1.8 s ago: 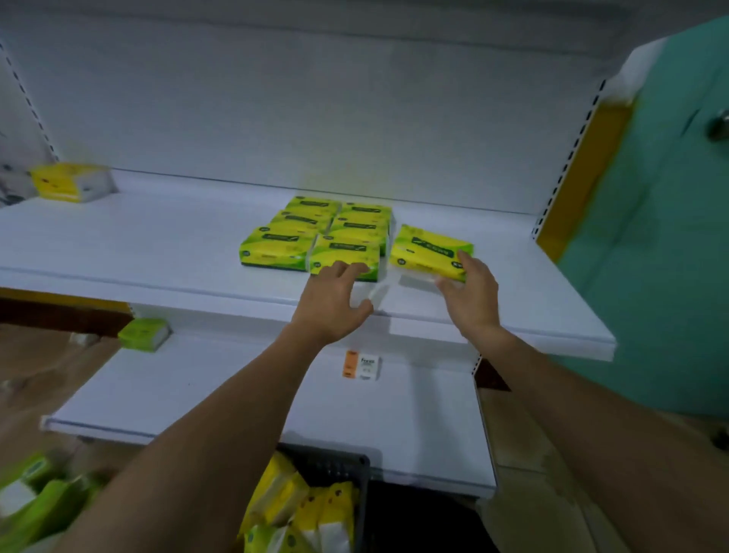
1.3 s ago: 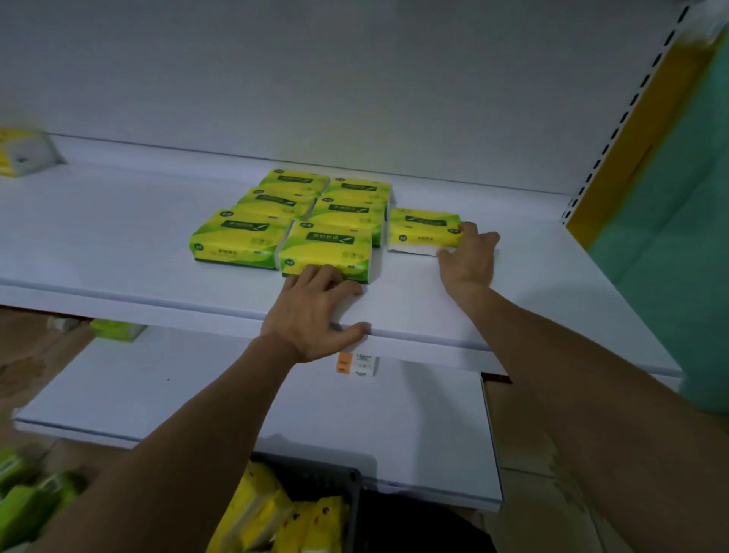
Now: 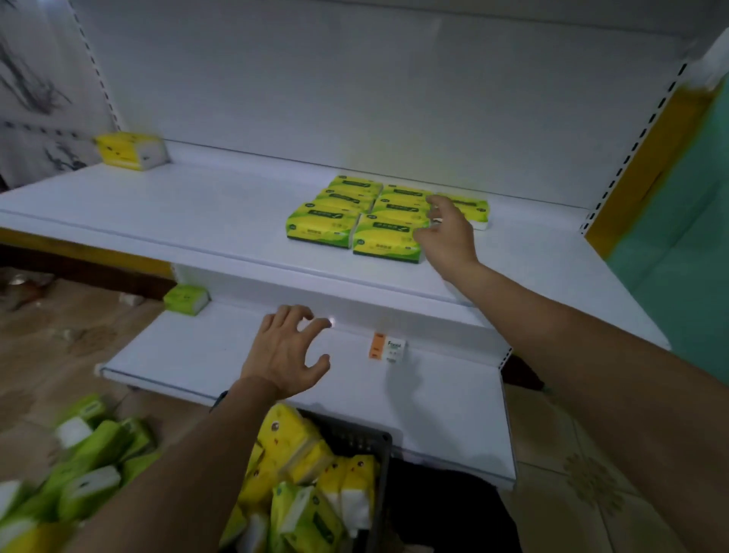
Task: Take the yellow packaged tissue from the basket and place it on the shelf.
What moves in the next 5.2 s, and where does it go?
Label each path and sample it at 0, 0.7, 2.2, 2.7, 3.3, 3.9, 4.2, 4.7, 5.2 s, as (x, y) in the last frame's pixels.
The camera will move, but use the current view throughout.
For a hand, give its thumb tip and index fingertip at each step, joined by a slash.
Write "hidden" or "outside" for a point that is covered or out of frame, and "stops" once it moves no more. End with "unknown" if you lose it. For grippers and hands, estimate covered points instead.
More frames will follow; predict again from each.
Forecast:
yellow-green tissue pack: (311, 522) (311, 522) (284, 474) (257, 359) (400, 238) (475, 250) (470, 238) (461, 227) (463, 229)
left hand: (327, 355)/(322, 329) (264, 518)/(256, 499) (278, 495)/(258, 469) (240, 382)/(218, 348) (366, 260)/(357, 232) (415, 285)/(403, 281) (414, 278)/(405, 275) (414, 277)/(404, 274) (377, 294)/(376, 283)
right hand: (416, 230)/(424, 199) (287, 493)/(292, 468) (291, 500)/(308, 469) (273, 385)/(283, 343) (417, 254)/(434, 230) (487, 265)/(502, 254) (486, 250)/(497, 237) (480, 248)/(486, 233) (439, 247)/(446, 219)

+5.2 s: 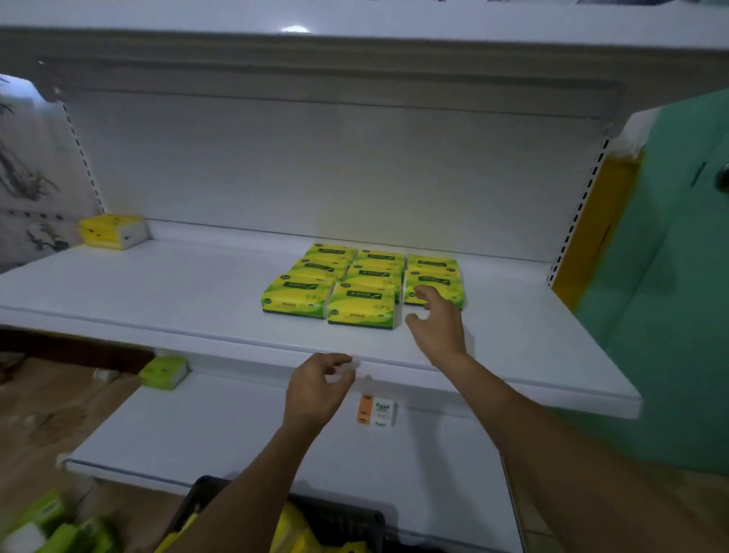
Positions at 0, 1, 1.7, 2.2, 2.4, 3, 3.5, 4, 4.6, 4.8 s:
yellow-green tissue pack: outside outside outside outside outside (182, 395) (369, 325) (457, 334) (436, 313) (430, 313)
left hand: (351, 368)/(350, 356) outside outside outside outside (167, 435)/(129, 401) (339, 369)/(324, 327) (388, 371)/(378, 351) (391, 364)/(376, 355) (390, 364)/(376, 355)
right hand: (409, 315)/(414, 287) outside outside outside outside/(204, 550) (189, 448)/(213, 371) (380, 346)/(401, 308) (465, 347)/(486, 327) (450, 330)/(473, 325) (451, 333)/(466, 323)

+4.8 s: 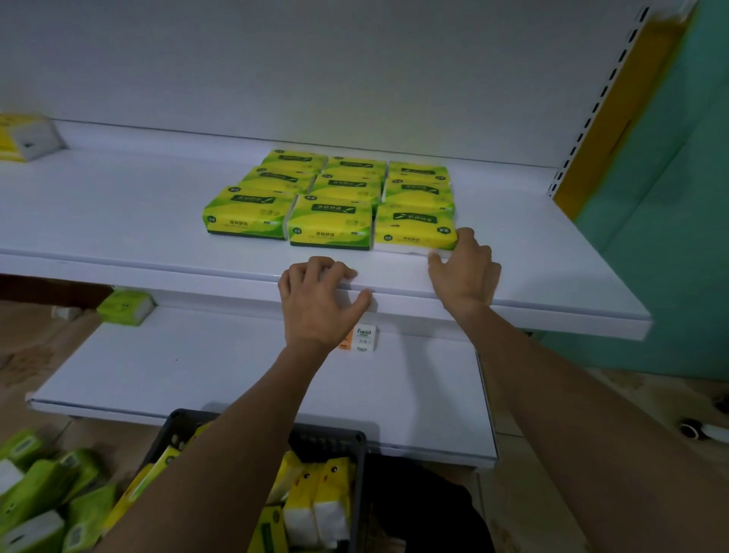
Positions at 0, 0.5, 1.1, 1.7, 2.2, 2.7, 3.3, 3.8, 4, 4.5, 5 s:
yellow-green tissue pack: (156, 472) (156, 472) (156, 472) (156, 472) (159, 481) (62, 391) (173, 168) (298, 150) stops
left hand: (367, 289)/(351, 280) (351, 303)/(342, 289) (216, 508)/(218, 474) (152, 532)/(137, 515) (156, 509)/(144, 513) (41, 445)/(31, 447) (135, 244)/(145, 211) (197, 246)/(196, 227) (207, 245)/(196, 238) (208, 248)/(199, 240) (196, 251)/(196, 250)
right hand: (439, 251)/(457, 238) (473, 267)/(489, 240) (309, 410)/(295, 364) (192, 527)/(200, 496) (182, 503)/(189, 488) (84, 421)/(98, 369) (196, 206)/(213, 153) (305, 161)/(327, 142) (308, 157)/(326, 140) (306, 159)/(326, 145) (306, 166)/(319, 152)

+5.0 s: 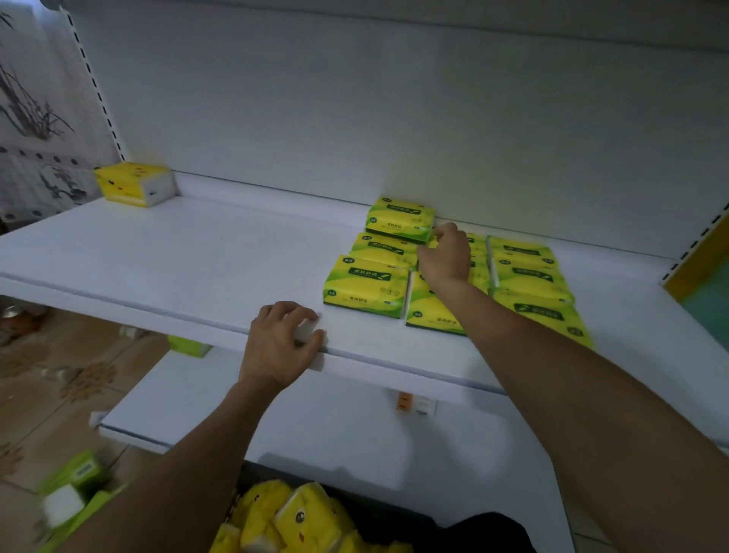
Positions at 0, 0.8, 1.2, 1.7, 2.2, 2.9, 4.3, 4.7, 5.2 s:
yellow-green tissue pack: outside outside outside outside outside (340, 468) (390, 241) stops
left hand: (322, 330)/(313, 322) outside outside outside outside (304, 501)/(295, 443) (347, 338)/(340, 321) (337, 354)/(335, 345) (291, 530)/(284, 492)
right hand: (424, 246)/(435, 231) (330, 510)/(332, 480) outside outside outside (343, 450)/(349, 403) (402, 255)/(420, 234) (399, 263)/(436, 230) (370, 386)/(379, 341)

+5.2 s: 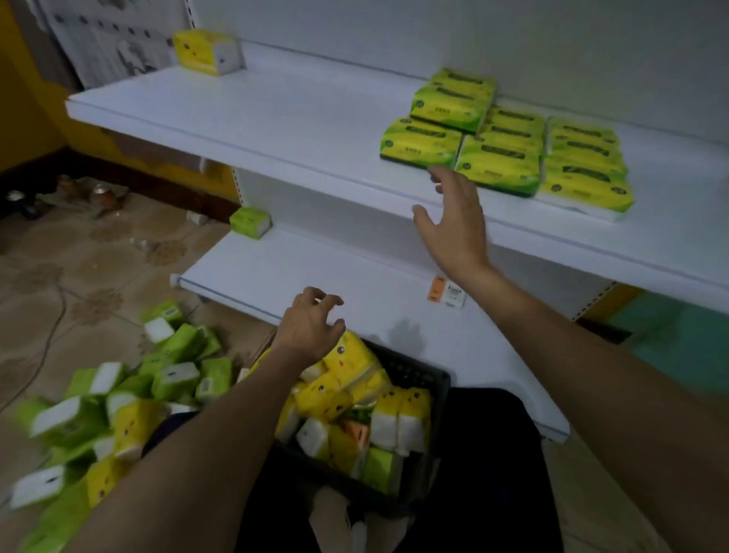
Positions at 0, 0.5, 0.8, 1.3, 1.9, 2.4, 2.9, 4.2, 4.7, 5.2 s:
yellow cartoon-face tissue pack: (355, 364) (355, 364) (355, 364) (347, 362) (350, 368) (342, 372) (312, 348) (124, 159) (140, 76) (174, 73)
left hand: (343, 318)/(337, 301) (360, 415)/(353, 400) (345, 423)/(341, 409) (318, 405)/(312, 392) (308, 369)/(303, 365) (310, 350)/(311, 338) (283, 342)/(284, 325) (71, 131)/(71, 109) (93, 51)/(81, 32) (147, 132)/(153, 103)
right hand: (418, 205)/(430, 170) (393, 399)/(395, 388) (388, 419)/(392, 407) (347, 367)/(368, 354) (369, 380)/(368, 369) (361, 376)/(359, 365) (331, 344)/(332, 339) (113, 135)/(140, 100) (141, 97)/(155, 58) (177, 81)/(192, 58)

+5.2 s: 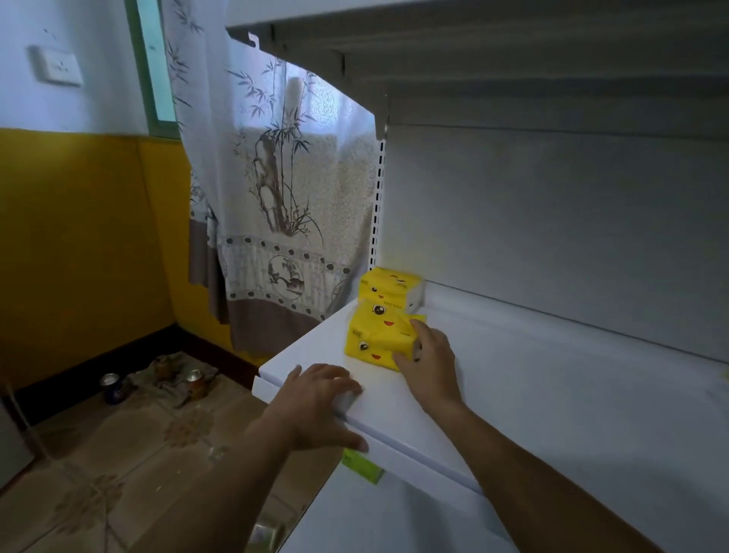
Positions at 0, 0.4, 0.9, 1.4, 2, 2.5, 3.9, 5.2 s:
yellow cartoon-face tissue pack: (384, 335) (371, 307) stops
yellow cartoon-face tissue pack: hidden hidden hidden outside outside outside outside (341, 335)
left hand: (370, 443)/(365, 382) (367, 443)/(359, 380) (372, 438)/(355, 378) outside/(434, 549) outside outside outside (350, 432)/(337, 384)
right hand: (396, 353)/(412, 322) (380, 330)/(397, 303) (395, 353)/(404, 316) (490, 545)/(486, 474) outside outside outside (351, 353)/(368, 328)

